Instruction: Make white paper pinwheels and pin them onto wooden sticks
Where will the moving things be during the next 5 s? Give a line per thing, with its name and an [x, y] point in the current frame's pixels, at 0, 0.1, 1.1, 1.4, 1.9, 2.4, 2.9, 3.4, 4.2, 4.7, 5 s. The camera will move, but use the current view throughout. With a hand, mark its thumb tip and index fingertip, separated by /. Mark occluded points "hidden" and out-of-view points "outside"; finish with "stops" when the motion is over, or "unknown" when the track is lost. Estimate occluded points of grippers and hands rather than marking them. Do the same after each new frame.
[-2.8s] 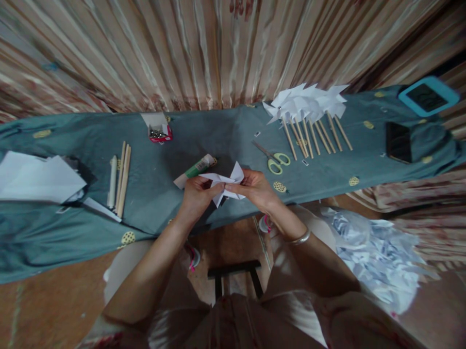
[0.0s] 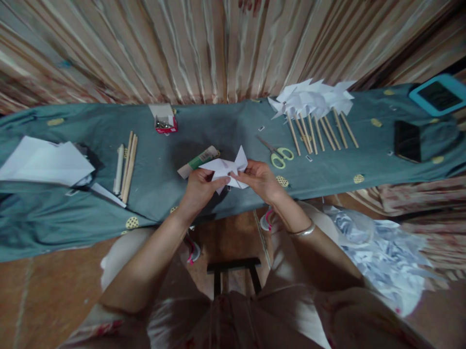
white paper pinwheel: [229, 172] [228, 170] [230, 163] [229, 162] [230, 163] [223, 159] [231, 164] [235, 166] [236, 168] stops
small metal thumbtack: hidden hidden [232, 169] [232, 168] [233, 169] [250, 164] hidden hidden hidden hidden hidden
left hand: [235, 179]/[230, 173] [234, 178]/[230, 173] [235, 173]/[231, 171] [234, 172]/[229, 175] [232, 172]/[224, 180] [227, 166]/[224, 163] [234, 171]/[230, 171] [235, 173]/[233, 173] [237, 176]/[234, 178] [239, 177]/[236, 176] [240, 177]/[237, 175]
right hand: [228, 176]/[232, 172] [229, 174]/[234, 170] [232, 172]/[236, 173] [233, 171]/[236, 172] [233, 171]/[240, 176] [249, 167]/[251, 168] [251, 160]/[247, 160] [248, 160]/[252, 166] [240, 165]/[242, 167] [238, 169]/[243, 170] [239, 170]/[243, 171]

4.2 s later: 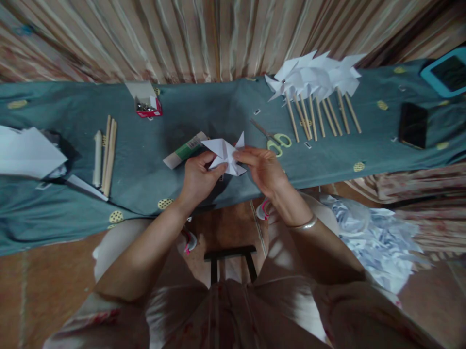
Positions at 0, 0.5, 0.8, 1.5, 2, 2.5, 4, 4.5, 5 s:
white paper pinwheel: [227, 157] [228, 160] [228, 161] [225, 161] [223, 157] [199, 134] [221, 150] stops
left hand: [228, 165]/[225, 168] [230, 167]/[228, 166] [231, 167]/[229, 164] [232, 163]/[230, 162] [224, 159]/[223, 157] [199, 136]/[198, 137] [224, 153]/[224, 154] [224, 155]/[225, 156] [224, 156]/[223, 158]
right hand: [231, 153]/[234, 156] [230, 158]/[235, 159] [231, 159]/[236, 160] [233, 160]/[235, 161] [238, 153]/[239, 154] [240, 166]/[236, 164] [226, 159]/[226, 159] stops

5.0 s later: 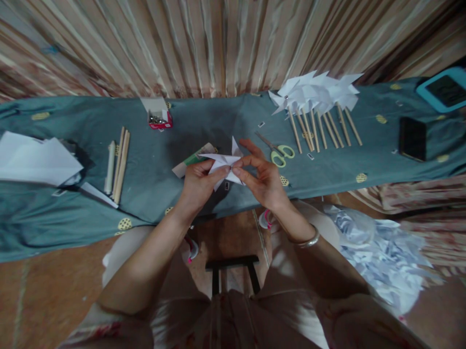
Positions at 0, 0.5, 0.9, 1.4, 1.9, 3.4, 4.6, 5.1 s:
right hand: [233, 169]/[234, 170] [232, 170]/[233, 171] [232, 170]/[234, 171] [231, 168]/[234, 170] [232, 166]/[241, 147] [230, 164]/[237, 151] [230, 165]/[235, 156] [232, 163]/[237, 156]

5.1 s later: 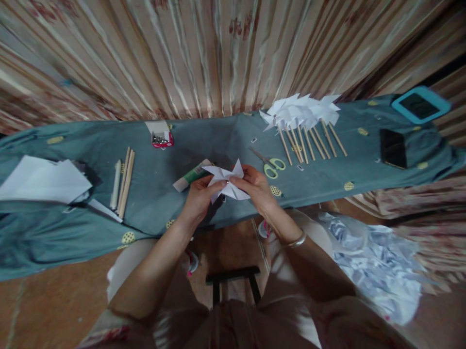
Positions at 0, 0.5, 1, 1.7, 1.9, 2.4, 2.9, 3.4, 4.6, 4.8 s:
white paper pinwheel: [227, 181] [233, 185] [233, 187] [225, 178] [225, 177] [219, 180] [213, 181] [213, 172] [220, 178] [219, 183]
wooden stick: [127, 185] [127, 185] [127, 185] [127, 185] [127, 185] [127, 185] [127, 185] [127, 185] [125, 180] [156, 191]
wooden stick: [125, 183] [125, 183] [125, 183] [125, 183] [125, 183] [125, 183] [125, 183] [125, 183] [127, 173] [134, 184]
small metal thumbtack: hidden [233, 186] [233, 188] [226, 180] [226, 179] [221, 183] [214, 183] [214, 173] [221, 179] [221, 185]
left hand: [230, 183]/[228, 179] [235, 188]/[232, 185] [236, 189]/[232, 186] [227, 181]/[225, 176] [228, 181]/[225, 176] [224, 185]/[220, 182] [218, 187]/[215, 183] [143, 174]/[143, 167] [131, 182]/[133, 173] [162, 187]/[165, 180]
right hand: [228, 179]/[233, 171] [233, 175]/[233, 171] [233, 176]/[233, 171] [227, 183]/[227, 179] [226, 183]/[226, 179] [221, 185]/[221, 181] [215, 186]/[215, 182] [216, 176]/[216, 171] [223, 182]/[222, 176] [222, 189]/[221, 182]

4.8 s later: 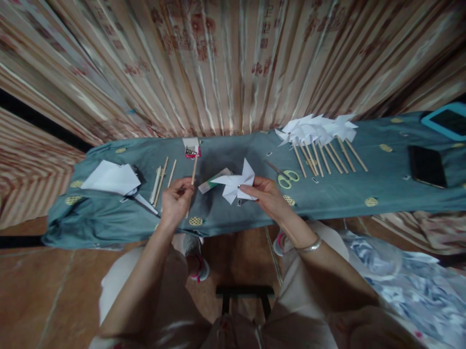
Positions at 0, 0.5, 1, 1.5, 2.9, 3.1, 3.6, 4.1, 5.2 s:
white paper pinwheel: [237, 184] [242, 192] [252, 192] [253, 193] [255, 189] [252, 189] [242, 189] [234, 196] [233, 214]
wooden stick: [191, 184] [245, 182] [252, 193] [253, 194] [248, 202] [243, 204] [231, 208] [226, 232] [218, 257]
small metal thumbtack: [239, 186] hidden hidden hidden [257, 190] [253, 190] [243, 189] [235, 197] [233, 214]
left hand: [191, 187]/[193, 182] [237, 199]/[237, 197] [239, 210]/[242, 206] [240, 210]/[243, 206] [242, 214]/[243, 207] [240, 214]/[241, 208] [234, 214]/[234, 207] [230, 226]/[229, 218] [233, 244]/[231, 237]
right hand: [240, 189]/[239, 185] [253, 197]/[248, 198] [266, 197]/[258, 195] [268, 196]/[259, 194] [257, 190]/[255, 189] [253, 190]/[251, 189] [241, 190]/[243, 190] [233, 199]/[234, 195] [236, 214]/[238, 213]

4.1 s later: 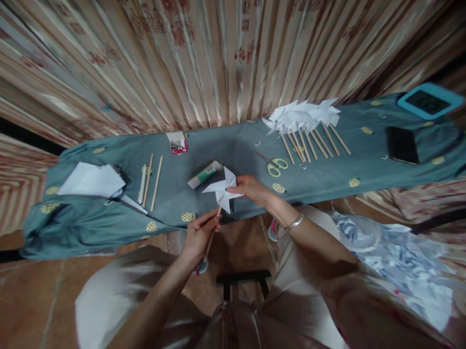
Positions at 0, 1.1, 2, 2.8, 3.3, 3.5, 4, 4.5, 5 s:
white paper pinwheel: [224, 188] [225, 207] stops
wooden stick: [216, 224] [222, 245] [228, 244] [228, 244] [228, 244] [227, 244] [228, 245] [228, 243] [223, 244]
small metal thumbtack: [225, 189] [225, 207] hidden hidden hidden hidden hidden hidden hidden
left hand: [222, 218]/[221, 210] [226, 236]/[225, 228] [231, 234]/[230, 231] [230, 233]/[230, 231] [230, 234]/[230, 231] [230, 234]/[229, 231] [231, 234]/[234, 232] [230, 232]/[234, 233] [226, 232]/[231, 233]
right hand: [224, 192]/[225, 187] [228, 206]/[230, 205] [227, 207]/[226, 206] [227, 207]/[226, 209] [227, 208]/[230, 205] stops

